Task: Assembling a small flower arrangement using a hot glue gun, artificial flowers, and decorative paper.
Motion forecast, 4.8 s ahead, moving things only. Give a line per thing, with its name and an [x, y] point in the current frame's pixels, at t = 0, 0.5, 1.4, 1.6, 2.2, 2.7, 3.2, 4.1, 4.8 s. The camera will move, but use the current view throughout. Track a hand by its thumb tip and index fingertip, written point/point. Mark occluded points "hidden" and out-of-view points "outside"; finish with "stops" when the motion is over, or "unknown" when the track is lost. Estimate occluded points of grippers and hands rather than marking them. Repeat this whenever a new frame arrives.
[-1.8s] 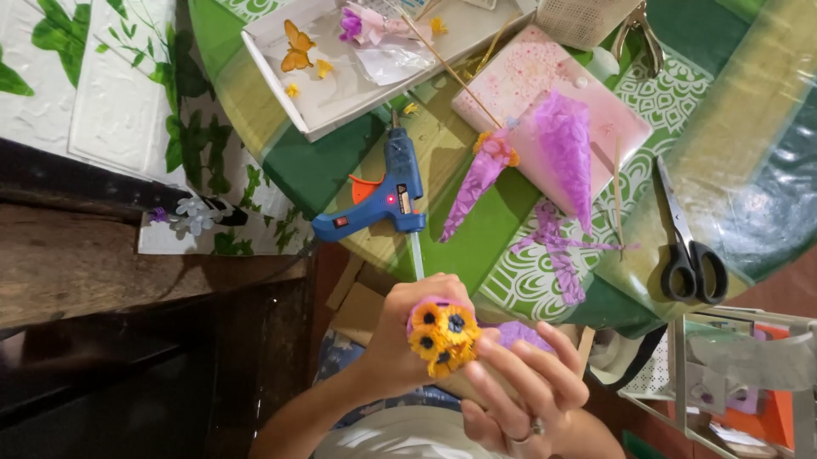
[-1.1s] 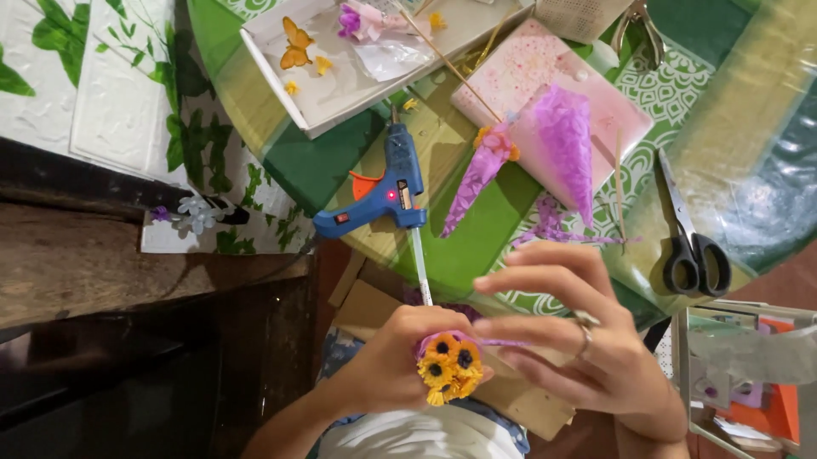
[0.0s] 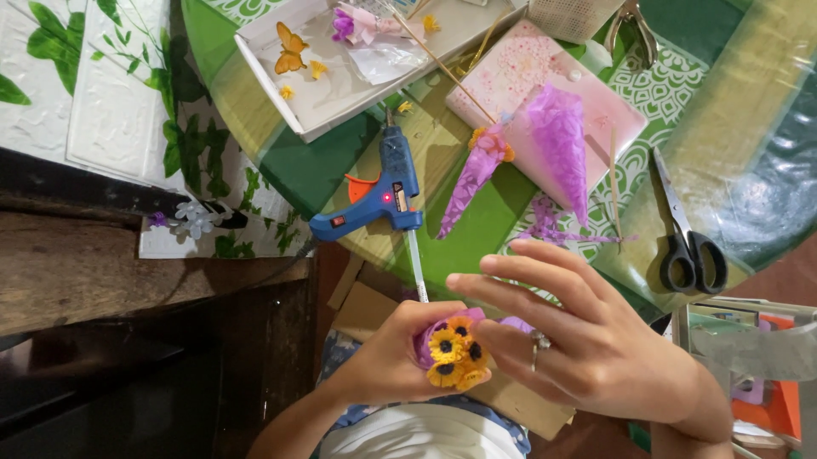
sunflower bouquet in purple paper cone: [452, 349] [456, 333] [454, 318] [455, 319] [456, 326] [442, 294] [432, 288] [422, 325] [432, 401]
left hand: [476, 384]/[478, 346] [478, 385]/[487, 336] [493, 347]/[485, 315] [494, 347]/[485, 317] [500, 360]/[485, 325] [480, 336]/[482, 300] [477, 335]/[477, 295] [464, 378]/[463, 340] [466, 445]/[466, 410]
right hand: [487, 346]/[474, 316] [461, 384]/[439, 336] [487, 361]/[476, 344] [484, 362]/[472, 336] [491, 403]/[498, 375] [476, 376]/[470, 347] [458, 378]/[453, 363] [491, 375]/[510, 350] [497, 382]/[489, 369]

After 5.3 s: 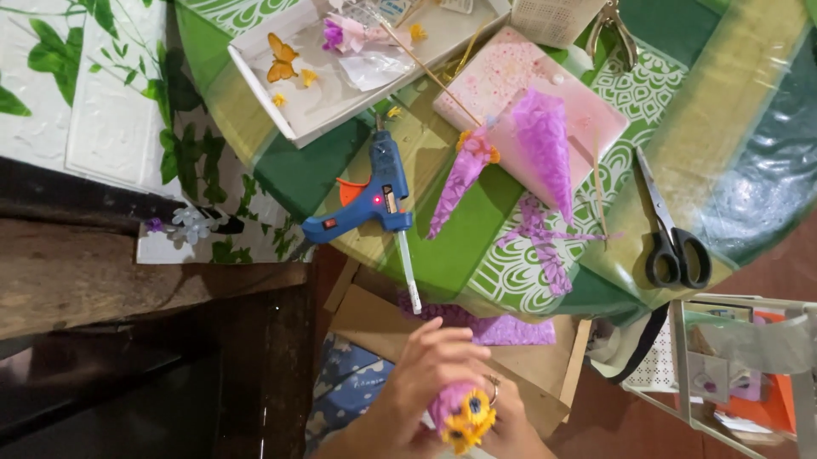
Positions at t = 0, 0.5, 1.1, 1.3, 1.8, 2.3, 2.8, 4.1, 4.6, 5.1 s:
sunflower bouquet in purple paper cone: [462, 413] [562, 368] [573, 356] [571, 356] [574, 348] [575, 349] [573, 345] [576, 338] [525, 286] [515, 317]
blue hot glue gun: [379, 193] [379, 193] [330, 218] [273, 230] [277, 217] [277, 209] [309, 222] [366, 191] [380, 211] [380, 211]
left hand: [470, 427]/[487, 383] [379, 241]/[359, 181] [345, 259]/[318, 198] [295, 280]/[267, 223] [274, 264]/[308, 233] [259, 245]/[312, 223] [317, 273]/[291, 216] [344, 227]/[359, 174] [291, 343]/[285, 334] [349, 458]/[354, 450]
right hand: [457, 417]/[451, 384] [514, 387]/[545, 333] [525, 372]/[557, 326] [524, 373]/[553, 327] [527, 366]/[567, 319] [529, 366]/[559, 321] [528, 362]/[560, 319] [534, 356]/[560, 326] [503, 323]/[520, 318] [500, 373]/[520, 335]

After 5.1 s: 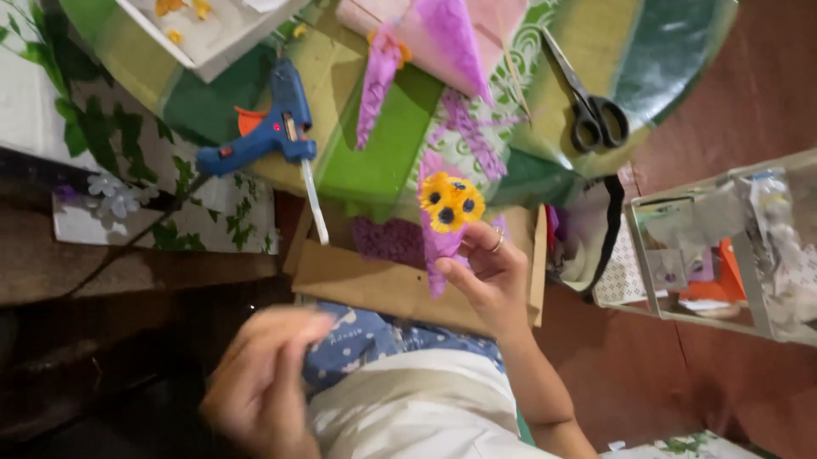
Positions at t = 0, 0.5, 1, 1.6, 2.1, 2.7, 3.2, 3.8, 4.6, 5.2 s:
sunflower bouquet in purple paper cone: [446, 214] [453, 292] [430, 269] [423, 272] [441, 300] [432, 310] [433, 311] [445, 300] [437, 285] [441, 275]
left hand: [299, 348]/[305, 343] [460, 342]/[451, 279] [453, 300]/[447, 273] [470, 322]/[452, 276] [453, 321]/[440, 287] [463, 330]/[455, 303] [455, 324]/[453, 296] [448, 327]/[437, 318] [437, 317]/[438, 309] [437, 314]/[434, 278]
right hand: [441, 270]/[453, 229] [448, 349]/[465, 307] [468, 336]/[455, 297] [445, 316]/[443, 309] [430, 358]/[438, 268] [426, 342]/[428, 301] [423, 340]/[427, 295] [430, 336]/[436, 297] [429, 337]/[438, 286] [438, 315]/[442, 285]

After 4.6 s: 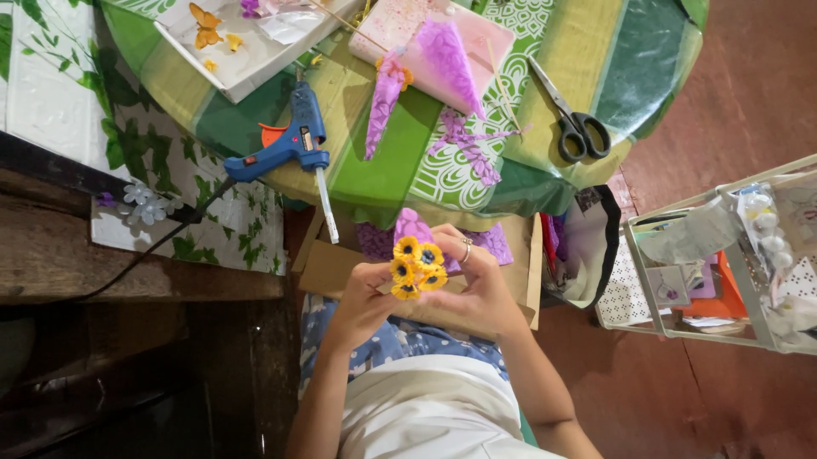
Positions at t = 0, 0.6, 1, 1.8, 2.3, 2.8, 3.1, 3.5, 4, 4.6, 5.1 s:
sunflower bouquet in purple paper cone: [416, 260] [419, 250] [421, 260] [397, 252] [399, 248] [402, 269] [394, 267] [403, 280] [391, 276] [383, 290] [381, 280]
left hand: [419, 295]/[420, 287] [419, 290]/[413, 255] [420, 293]/[413, 247] [410, 278]/[403, 244] [421, 278]/[401, 235] [424, 282]/[414, 249] [420, 290]/[409, 251] [429, 295]/[422, 253] [429, 300]/[415, 260] [436, 302]/[418, 251] [440, 291]/[424, 260]
right hand: [409, 306]/[416, 259] [417, 285]/[421, 259] [416, 286]/[420, 259] [397, 296]/[403, 243] [400, 278]/[407, 251] [405, 276]/[404, 251] [401, 288]/[405, 252] [399, 290]/[402, 261] [405, 295]/[401, 265] [398, 294]/[393, 267] [391, 297]/[396, 279]

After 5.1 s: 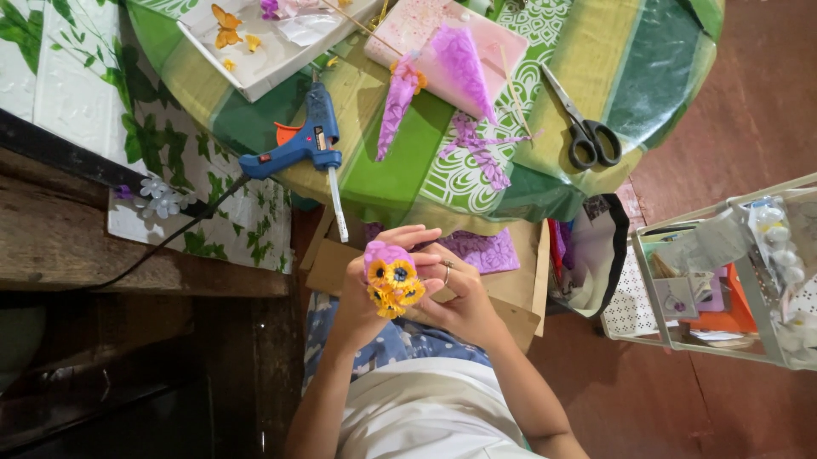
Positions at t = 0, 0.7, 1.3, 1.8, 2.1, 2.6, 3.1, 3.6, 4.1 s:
sunflower bouquet in purple paper cone: [392, 279] [337, 279] [250, 180] [247, 141] [264, 180] [348, 333] [355, 376] [357, 382] [367, 395]
small purple flower in pale pink wrap: [286, 5] [286, 5] [281, 2] outside outside [373, 255] [394, 290] [401, 295] [400, 298]
left hand: [450, 293]/[437, 261] [407, 276]/[396, 268] [319, 170]/[311, 159] [308, 129]/[301, 122] [319, 154]/[310, 139] [396, 290]/[374, 252] [416, 315]/[406, 300] [417, 312]/[403, 307] [412, 315]/[398, 319]
right hand: [402, 296]/[407, 279] [416, 267]/[411, 251] outside outside outside [411, 276]/[405, 241] [426, 314]/[432, 292] [424, 312]/[435, 299] [429, 321]/[444, 303]

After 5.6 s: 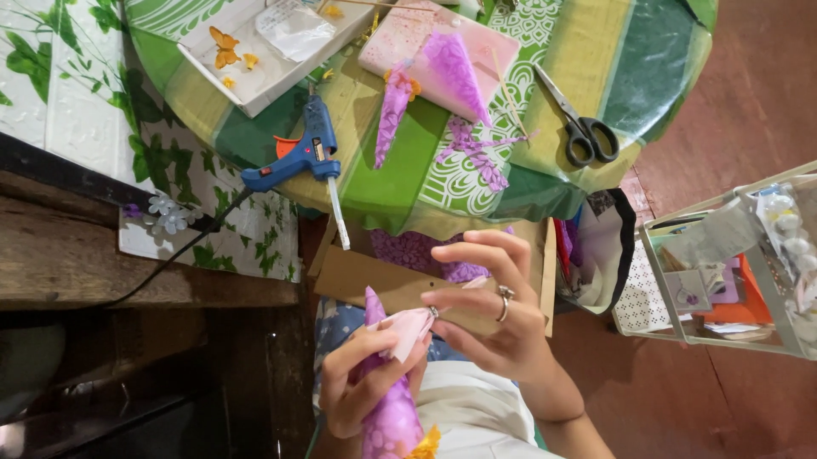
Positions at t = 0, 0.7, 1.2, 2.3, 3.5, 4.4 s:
sunflower bouquet in purple paper cone: [392, 405] [395, 406] [386, 409] [254, 323] [427, 298] [434, 290]
small purple flower in pale pink wrap: [414, 324] [415, 323] [408, 322] [278, 107] hidden hidden
left hand: [430, 358]/[417, 353] [428, 355]/[418, 353] [417, 342]/[405, 342] [314, 262]/[291, 256] [450, 301]/[434, 306] [459, 314]/[449, 288]
right hand: [428, 333]/[424, 303] [439, 331]/[439, 320] [429, 326]/[436, 317] [308, 101]/[300, 92] [428, 343]/[429, 270] [426, 364]/[433, 313]

